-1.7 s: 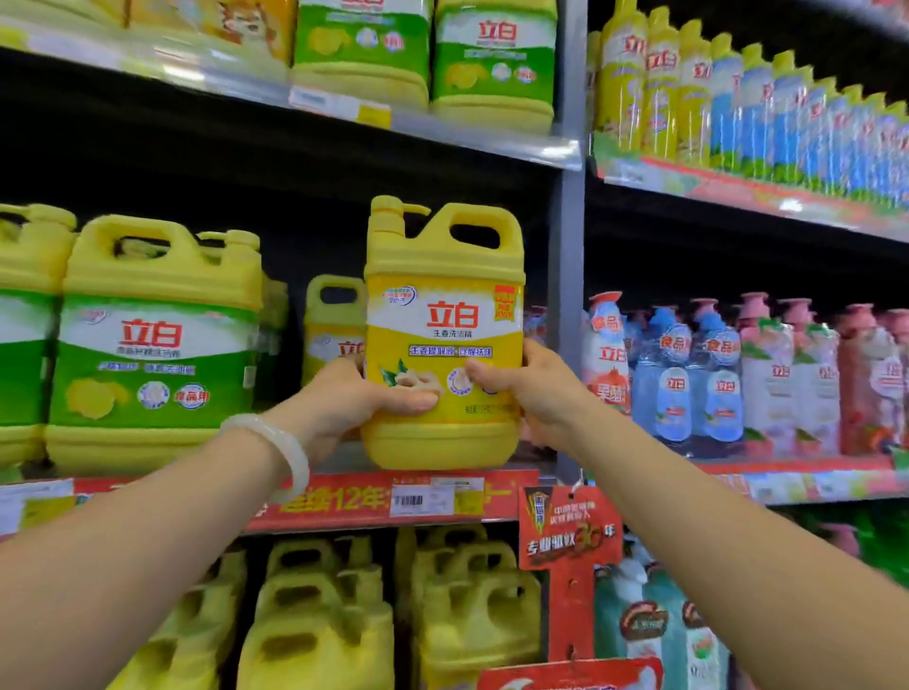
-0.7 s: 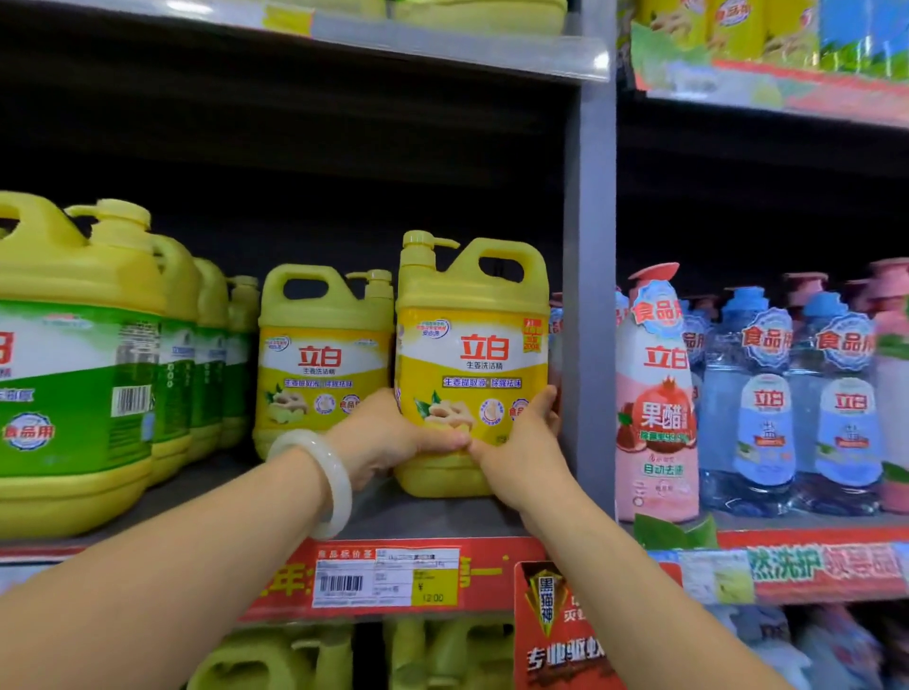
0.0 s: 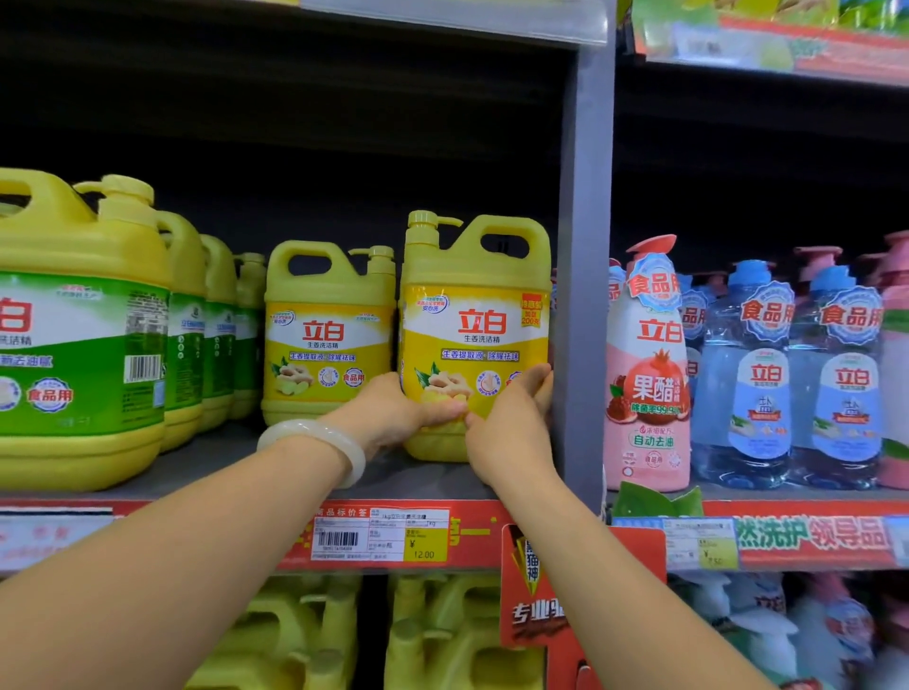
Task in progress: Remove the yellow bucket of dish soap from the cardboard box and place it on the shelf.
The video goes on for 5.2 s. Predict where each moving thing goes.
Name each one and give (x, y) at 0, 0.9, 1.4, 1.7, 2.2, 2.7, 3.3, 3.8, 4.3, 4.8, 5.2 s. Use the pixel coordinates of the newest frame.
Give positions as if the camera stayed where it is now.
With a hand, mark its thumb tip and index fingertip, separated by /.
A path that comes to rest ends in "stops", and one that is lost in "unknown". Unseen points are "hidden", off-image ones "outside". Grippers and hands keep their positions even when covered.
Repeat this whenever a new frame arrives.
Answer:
yellow dish soap jug with orange corner badge: (474, 339) (399, 330) stops
yellow dish soap jug: hidden hidden hidden hidden hidden hidden hidden hidden outside outside (149, 340)
left hand: (471, 405)/(444, 393) outside unknown
right hand: (475, 409)/(548, 353) outside/(4, 577) unknown

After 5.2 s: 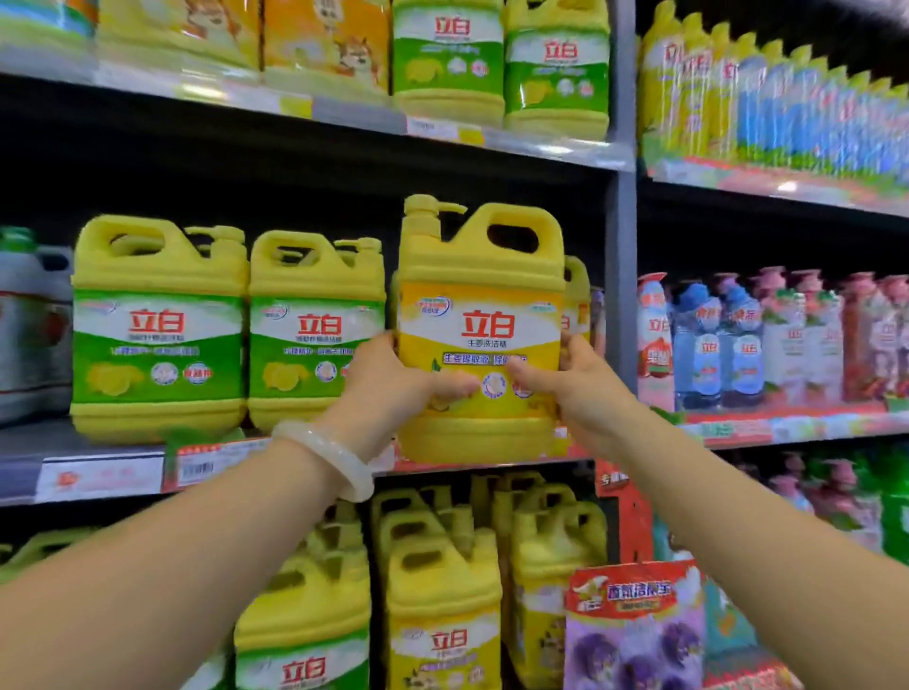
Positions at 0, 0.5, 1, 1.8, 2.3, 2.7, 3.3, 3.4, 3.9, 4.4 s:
yellow dish soap jug: (479, 334) (466, 332) (450, 335) (435, 335) (436, 335) (427, 334) stops
left hand: (480, 389)/(440, 351) (479, 367)/(434, 340) (441, 388)/(418, 306) (407, 384)/(404, 321) (423, 396)/(405, 329) (417, 440)/(422, 393) outside outside unknown
right hand: (502, 369)/(527, 332) (482, 357)/(503, 331) (459, 391)/(494, 353) (458, 393)/(480, 353) (455, 393)/(480, 361) (438, 420)/(422, 397) outside outside unknown

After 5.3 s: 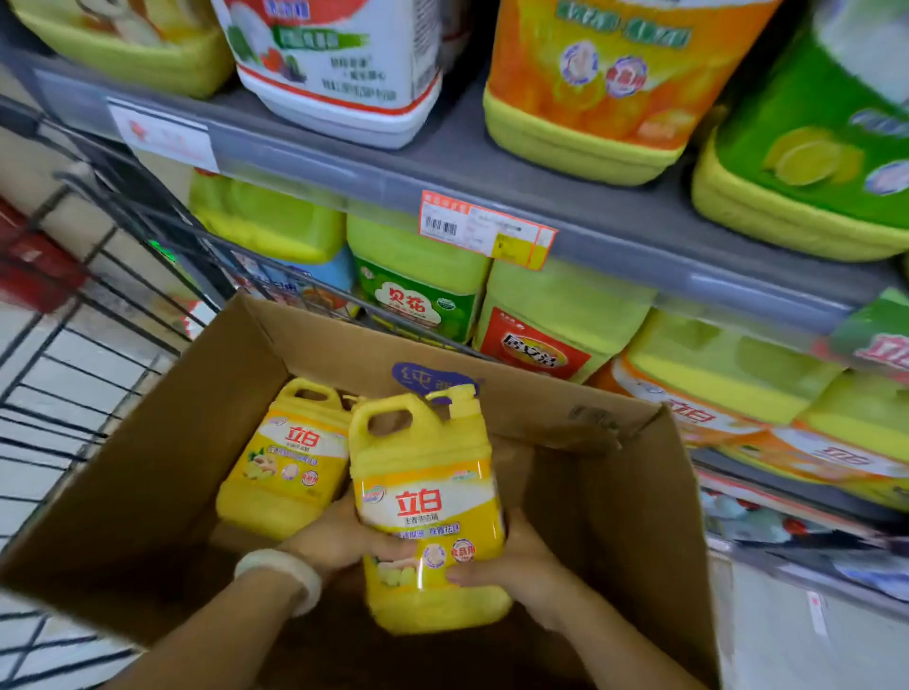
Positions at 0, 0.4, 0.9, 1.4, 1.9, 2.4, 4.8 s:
yellow dish soap jug: (426, 512) (747, 526) hidden hidden hidden hidden hidden
left hand: (423, 578)/(415, 504) outside/(626, 478) unknown
right hand: (442, 594)/(469, 522) outside/(761, 516) unknown

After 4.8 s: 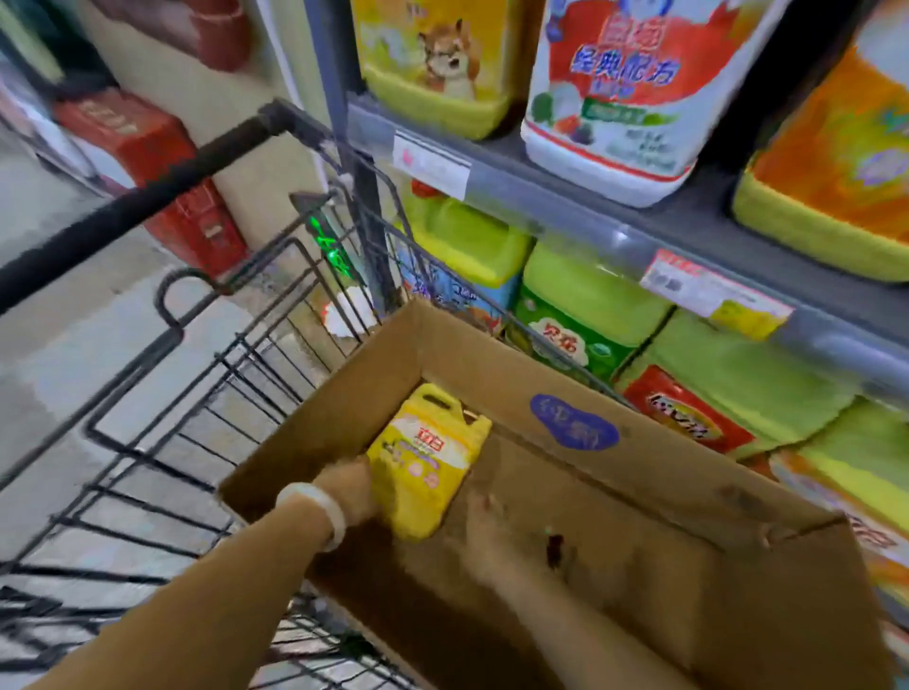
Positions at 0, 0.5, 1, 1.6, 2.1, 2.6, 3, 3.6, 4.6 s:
yellow dish soap jug: (425, 458) (431, 484) (448, 507) (903, 678) hidden hidden hidden hidden hidden

